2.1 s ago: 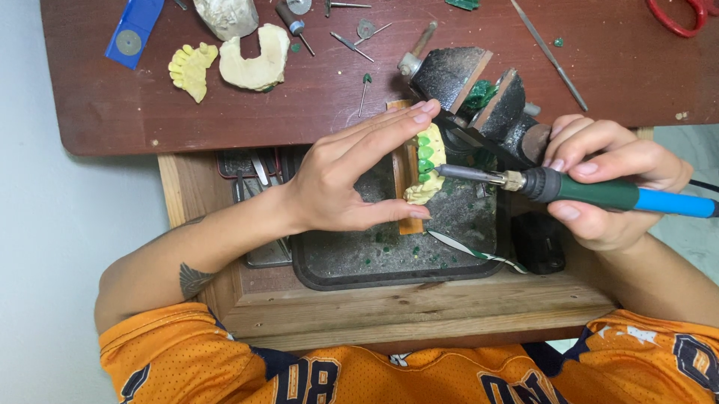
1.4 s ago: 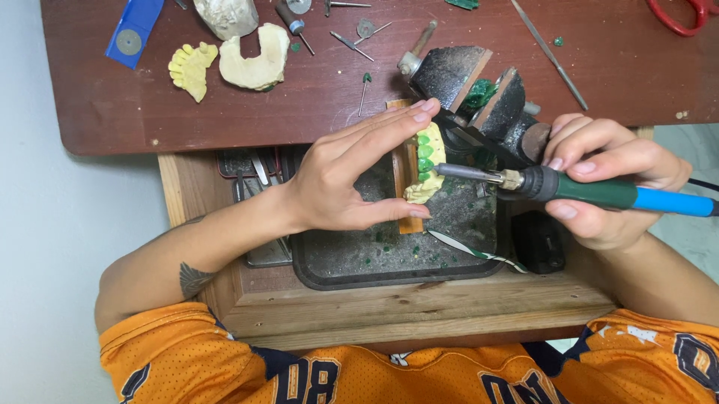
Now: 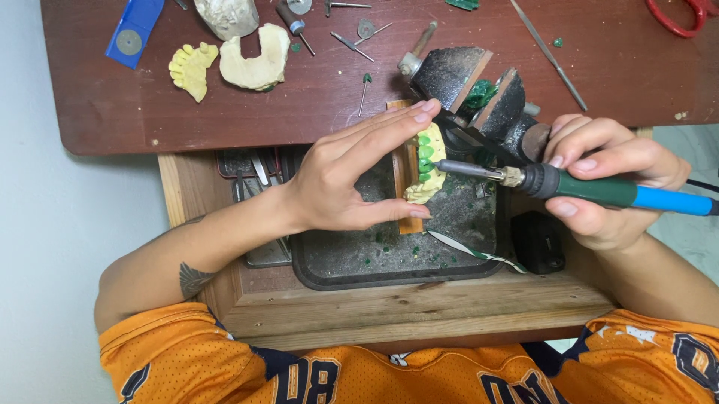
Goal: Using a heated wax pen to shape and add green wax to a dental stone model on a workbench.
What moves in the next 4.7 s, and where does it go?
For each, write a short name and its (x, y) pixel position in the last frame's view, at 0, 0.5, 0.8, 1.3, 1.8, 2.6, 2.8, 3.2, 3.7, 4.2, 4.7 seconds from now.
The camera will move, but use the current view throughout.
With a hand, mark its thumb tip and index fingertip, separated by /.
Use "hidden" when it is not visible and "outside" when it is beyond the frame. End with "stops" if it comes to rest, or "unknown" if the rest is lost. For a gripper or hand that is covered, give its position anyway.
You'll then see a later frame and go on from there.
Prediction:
wax pen with green and blue handle: (575, 186) (575, 186) (578, 184) (580, 184) (632, 140) (623, 137) (624, 137) (626, 137) (591, 186) (578, 190) (577, 190)
right hand: (549, 203)/(584, 171) (549, 204)/(583, 172) (549, 202)/(586, 170) (553, 202)/(589, 171) (632, 145)/(653, 121) (621, 142)/(645, 122) (623, 143)/(646, 123) (624, 142)/(646, 123) (572, 199)/(603, 169) (553, 206)/(587, 174) (551, 207)/(587, 174)

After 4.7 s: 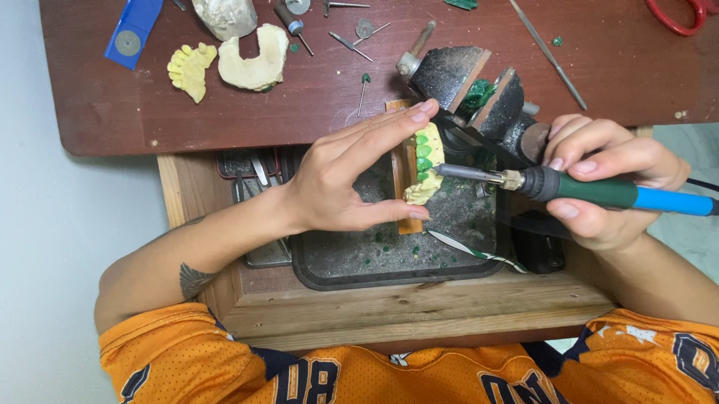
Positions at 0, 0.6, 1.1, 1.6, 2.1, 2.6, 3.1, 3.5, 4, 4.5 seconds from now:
wax pen with green and blue handle: (576, 187) (579, 187) (575, 188) (573, 185) (579, 187) (579, 187) (582, 185) (633, 147) (625, 137) (626, 139)
right hand: (550, 205)/(586, 172) (552, 203)/(588, 172) (549, 205)/(585, 173) (548, 202)/(583, 171) (552, 201)/(588, 170) (552, 202)/(588, 171) (556, 200)/(593, 168) (628, 152)/(650, 129) (623, 142)/(645, 122) (624, 143)/(644, 121)

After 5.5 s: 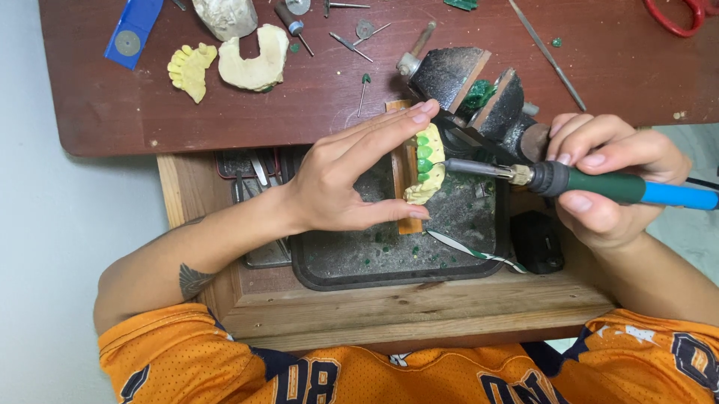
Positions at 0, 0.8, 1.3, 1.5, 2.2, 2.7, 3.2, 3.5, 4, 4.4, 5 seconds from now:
wax pen with green and blue handle: (585, 183) (583, 183) (580, 183) (581, 184) (583, 184) (583, 182) (584, 184) (583, 181) (589, 178) (619, 153) (632, 135)
yellow dental model with green wax teeth: (427, 164) (428, 163) (429, 163) (428, 164) (428, 163) (428, 164) (427, 163) (427, 163) (428, 164) (421, 165) (407, 171)
left hand: (426, 211)/(424, 118) (427, 211)/(426, 117) (428, 211)/(427, 117) (428, 211)/(426, 117) (428, 212)/(426, 119) (428, 211)/(426, 118) (427, 211)/(425, 118) (426, 211)/(426, 118) (426, 212)/(427, 119) (422, 208)/(422, 128) (413, 194)/(412, 140)
right hand: (564, 196)/(595, 169) (556, 198)/(591, 170) (554, 198)/(591, 169) (554, 199)/(589, 171) (558, 198)/(592, 170) (560, 197)/(593, 169) (559, 198)/(592, 170) (559, 195)/(591, 166) (567, 193)/(600, 163) (610, 165)/(629, 131) (614, 154)/(650, 115)

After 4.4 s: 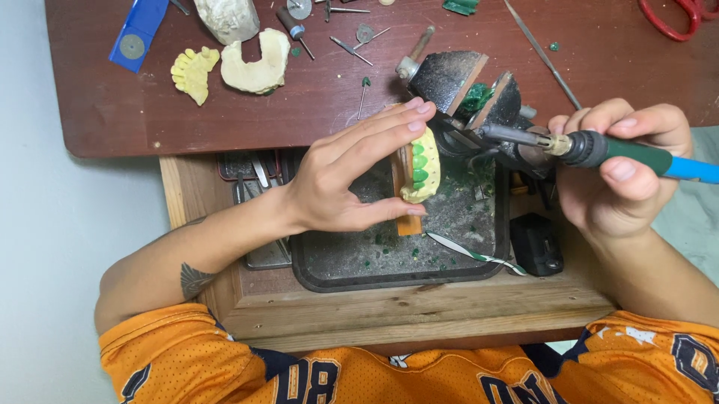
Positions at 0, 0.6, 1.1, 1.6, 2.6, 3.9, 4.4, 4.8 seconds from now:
wax pen with green and blue handle: (618, 153) (631, 135) (632, 138) (637, 139) (635, 143) (637, 143) (641, 146) (599, 184)
yellow dental model with green wax teeth: (421, 165) (407, 170) (409, 152) (399, 123) (400, 165) (407, 172) stops
left hand: (422, 208)/(422, 128) (414, 194)/(412, 140) (397, 205)/(395, 103) (381, 154)/(374, 79) (397, 173)/(376, 141) (408, 182)/(407, 145) (407, 184)/(405, 146) (407, 192)/(410, 147)
right hand: (609, 165)/(628, 131) (613, 154)/(648, 116) (607, 159)/(635, 113) (627, 149)/(646, 116) (625, 149)/(648, 121) (628, 148)/(650, 122) (631, 150)/(655, 124) (578, 197)/(609, 167)

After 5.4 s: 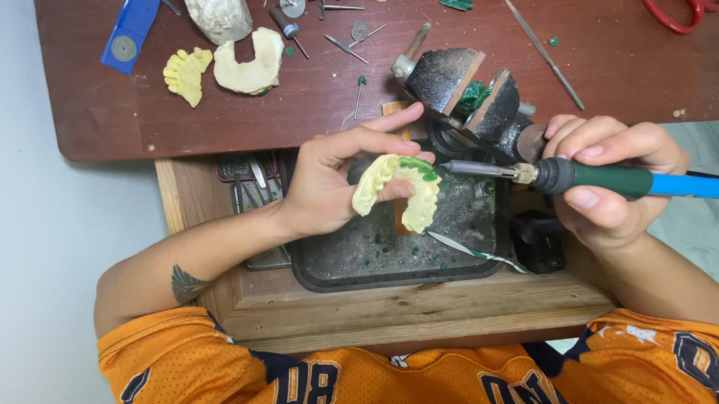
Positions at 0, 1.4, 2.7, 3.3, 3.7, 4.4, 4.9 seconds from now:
wax pen with green and blue handle: (591, 178) (586, 178) (585, 175) (623, 156) (626, 138) (628, 146) (627, 146)
yellow dental model with green wax teeth: (400, 184) (405, 187) (405, 188) (403, 175) (416, 152) (417, 178) (415, 176)
left hand: (405, 196)/(412, 151) (409, 200)/(414, 157) (410, 202)/(413, 157) (401, 189)/(397, 134) (412, 165)/(410, 121) (422, 189)/(416, 148) (415, 189)/(418, 142)
right hand: (570, 194)/(593, 163) (566, 194)/(591, 162) (564, 193)/(591, 161) (608, 178)/(633, 132) (622, 143)/(644, 116) (618, 154)/(644, 126) (620, 155)/(643, 129)

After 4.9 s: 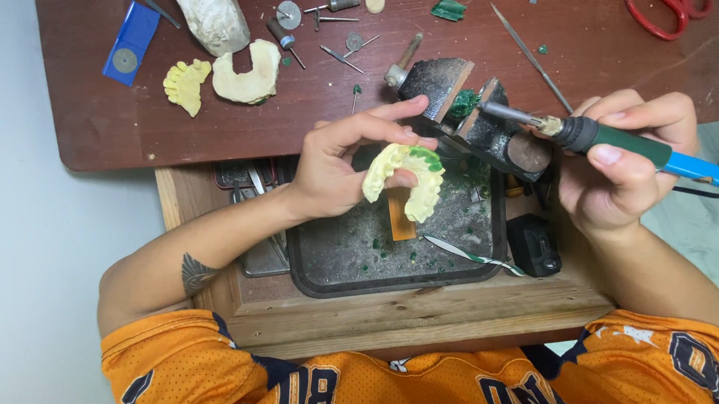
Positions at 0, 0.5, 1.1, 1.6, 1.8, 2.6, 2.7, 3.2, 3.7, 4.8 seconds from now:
wax pen with green and blue handle: (612, 141) (612, 140) (582, 167) (581, 166) (580, 166) (581, 166) (582, 166) (580, 165) (581, 163) (610, 139)
right hand: (606, 151)/(627, 125) (606, 150)/(629, 122) (570, 183)/(589, 151) (569, 183)/(587, 151) (569, 182)/(587, 150) (570, 182)/(589, 150) (570, 181)/(590, 149) (568, 181)/(588, 149) (568, 179)/(590, 145) (605, 148)/(627, 121)

